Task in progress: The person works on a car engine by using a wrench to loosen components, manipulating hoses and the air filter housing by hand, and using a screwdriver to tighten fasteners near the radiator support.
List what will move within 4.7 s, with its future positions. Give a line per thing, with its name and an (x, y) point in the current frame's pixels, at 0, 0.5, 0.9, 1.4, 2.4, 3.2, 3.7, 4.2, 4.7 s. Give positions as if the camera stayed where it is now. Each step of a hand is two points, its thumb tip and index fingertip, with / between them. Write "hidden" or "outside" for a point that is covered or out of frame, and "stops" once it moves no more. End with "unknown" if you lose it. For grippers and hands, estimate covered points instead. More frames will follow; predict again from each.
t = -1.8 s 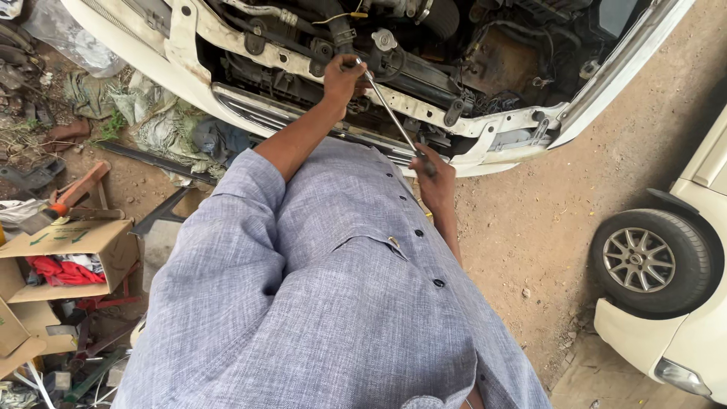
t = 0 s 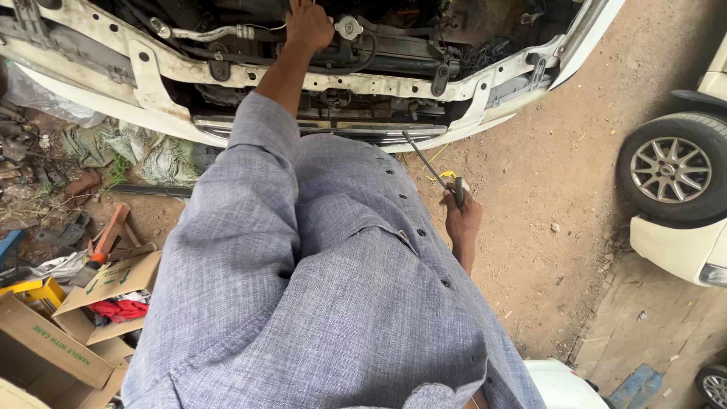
T-handle socket wrench with black grip: (432, 168) (428, 173) (426, 173) (425, 175) (428, 171) (429, 173) (432, 171) (429, 165) (446, 78)
wire dipstick with yellow handle: hidden hidden hidden outside outside (316, 10) outside outside outside
left hand: (333, 2)/(318, 8) (322, 18)/(310, 21) (326, 18)/(313, 24) (324, 13)/(310, 16) (305, 33)/(304, 30) outside (321, 13)/(319, 11) (326, 9)/outside (274, 21)/outside
right hand: (447, 192)/(448, 186) (444, 193)/(445, 188) (442, 192)/(443, 188) (439, 193)/(441, 188) (441, 191)/(442, 188) (446, 193)/(447, 191) (450, 189)/(451, 187) (449, 184)/(449, 181) (472, 102)/(474, 95)

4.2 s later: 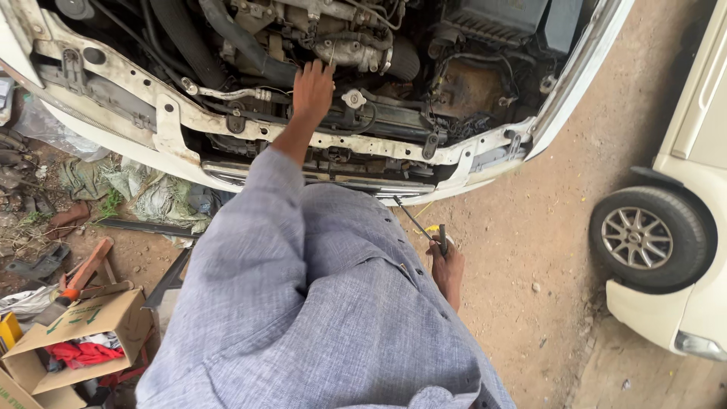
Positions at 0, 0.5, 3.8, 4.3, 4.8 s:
T-handle socket wrench with black grip: (416, 223) (432, 151) hidden hidden hidden
wire dipstick with yellow handle: (332, 59) (313, 68) stops
left hand: (328, 86)/(326, 79) (282, 93)/(263, 65) (318, 91)/(292, 58) stops
right hand: (434, 241)/(434, 238) (454, 173)/(456, 166) unknown

